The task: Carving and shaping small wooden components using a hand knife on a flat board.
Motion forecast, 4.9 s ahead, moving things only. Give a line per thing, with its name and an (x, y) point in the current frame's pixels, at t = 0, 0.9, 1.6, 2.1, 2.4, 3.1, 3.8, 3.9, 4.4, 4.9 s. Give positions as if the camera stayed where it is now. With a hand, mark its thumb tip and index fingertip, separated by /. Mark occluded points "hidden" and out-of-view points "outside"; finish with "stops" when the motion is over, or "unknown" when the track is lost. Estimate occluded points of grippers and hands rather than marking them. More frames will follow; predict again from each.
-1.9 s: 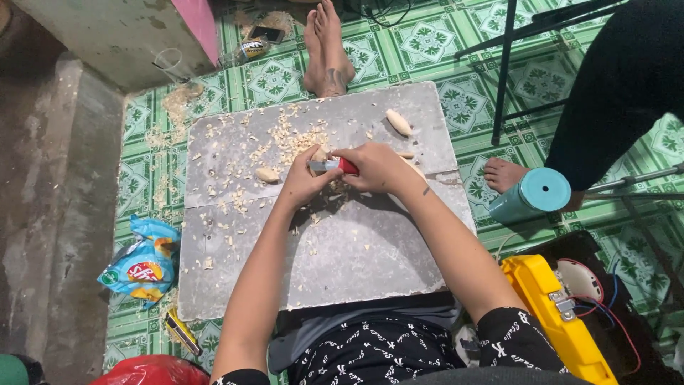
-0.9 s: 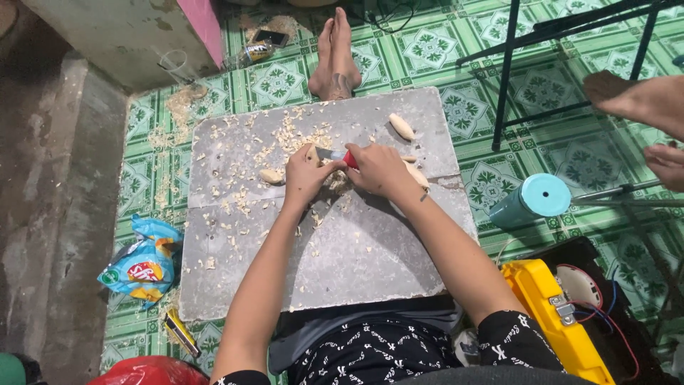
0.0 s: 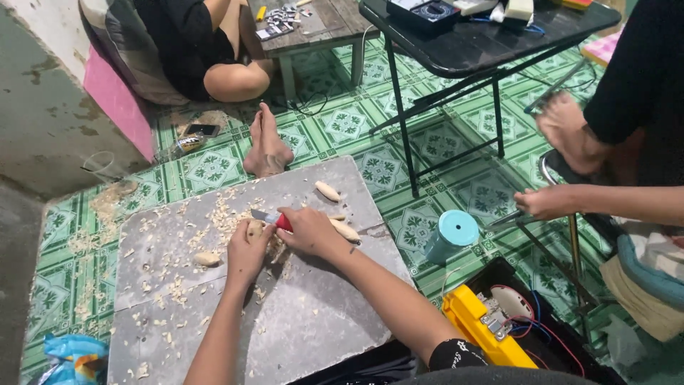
red-handled carving knife: (280, 220) (280, 223) (275, 236) (278, 239) stops
long roughly carved wooden piece: (254, 228) (251, 235) (248, 241) (252, 235) (252, 235) (248, 243) (249, 244) (250, 245) (252, 238) (247, 240)
left hand: (278, 225)/(264, 231) (263, 231)/(258, 229) (264, 236)/(257, 226) (272, 242)/(263, 235) (276, 244)/(262, 240) (276, 239)/(258, 240) (275, 241)/(260, 239) (276, 242)/(262, 237) (275, 245)/(260, 247) (277, 241)/(258, 246)
right hand: (281, 231)/(282, 211) (282, 233)/(274, 212) (274, 245)/(268, 229) (276, 249)/(270, 233) (280, 247)/(274, 231) (279, 245)/(274, 229) (280, 246)/(275, 230) (281, 247)/(275, 231) (280, 249)/(275, 232) (283, 245)/(279, 228)

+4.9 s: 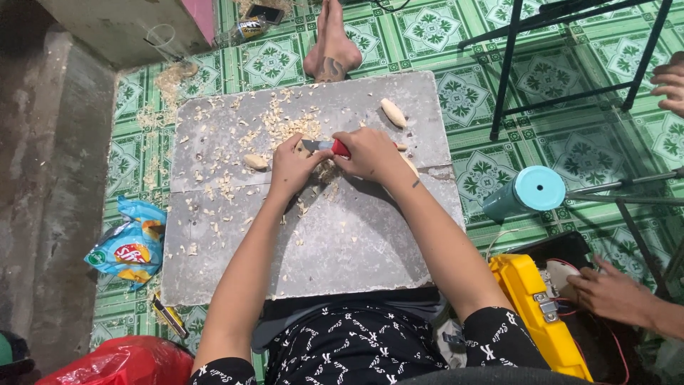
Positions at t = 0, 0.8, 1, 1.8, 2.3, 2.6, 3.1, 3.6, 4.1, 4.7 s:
red-handled carving knife: (338, 148) (344, 135) (341, 139) (342, 143) (352, 138) (361, 144) (377, 144) stops
long roughly carved wooden piece: (302, 145) (301, 145) (298, 141) (301, 145) (305, 150) (313, 156) (225, 192) stops
left hand: (333, 153)/(312, 155) (327, 144)/(310, 150) (320, 137)/(311, 145) (323, 145)/(316, 139) (327, 152)/(319, 139) (334, 151)/(328, 143) (327, 143)/(326, 110) (362, 169)/(348, 114) (246, 160)/(224, 25) (242, 183)/(241, 118)
right hand: (338, 159)/(337, 140) (340, 143)/(346, 127) (336, 149)/(341, 132) (338, 151)/(337, 132) (350, 149)/(348, 123) (357, 154)/(355, 134) (332, 145)/(329, 146) (301, 157)/(295, 147) (312, 224)/(296, 189) (311, 195)/(289, 128)

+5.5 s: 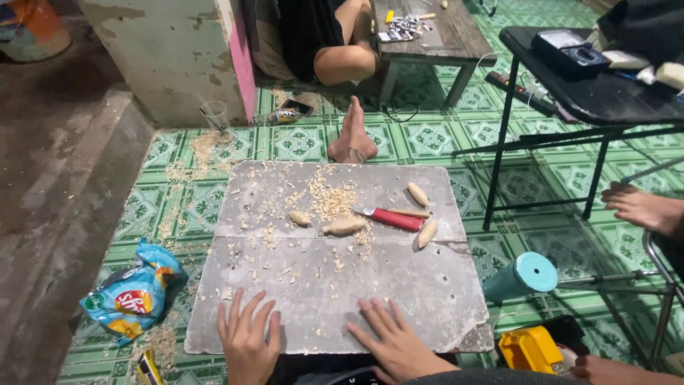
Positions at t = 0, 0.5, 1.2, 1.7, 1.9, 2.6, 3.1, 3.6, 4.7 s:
low grey work table: (340, 246) (341, 239) (349, 178) (350, 173) (350, 170) (326, 136) stops
left hand: (276, 318)/(274, 307) (270, 301)/(270, 290) (291, 208)/(285, 206) (281, 196)/(276, 194) (327, 232)/(330, 235) (311, 269)/(321, 264) (317, 281)/(323, 274) (325, 287)/(327, 280) (338, 289)/(342, 288)
right hand: (377, 373)/(349, 323) (402, 339)/(383, 288) (390, 253)/(376, 213) (384, 242)/(374, 203) (383, 240)/(373, 200) (388, 231)/(378, 195) (388, 230)/(381, 195) (391, 225)/(382, 191) (389, 222)/(380, 183)

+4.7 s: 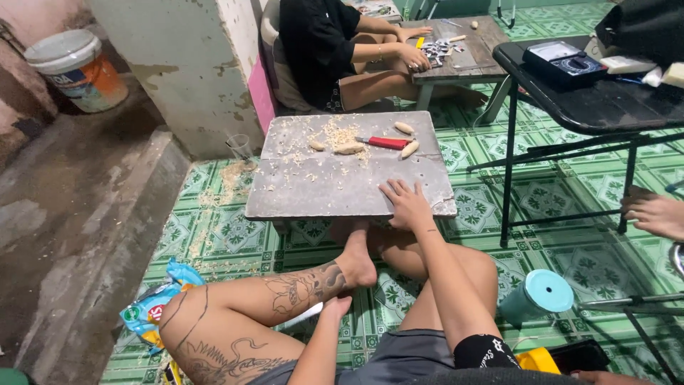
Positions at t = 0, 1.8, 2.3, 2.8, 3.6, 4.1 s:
low grey work table: (351, 164) (351, 164) (351, 164) (351, 164) (340, 116) (341, 127)
right hand: (392, 222)/(381, 185) (342, 236)/(363, 250) (353, 225)/(361, 236) (364, 231)/(377, 248) (403, 155)/(421, 143) (404, 174)/(433, 159)

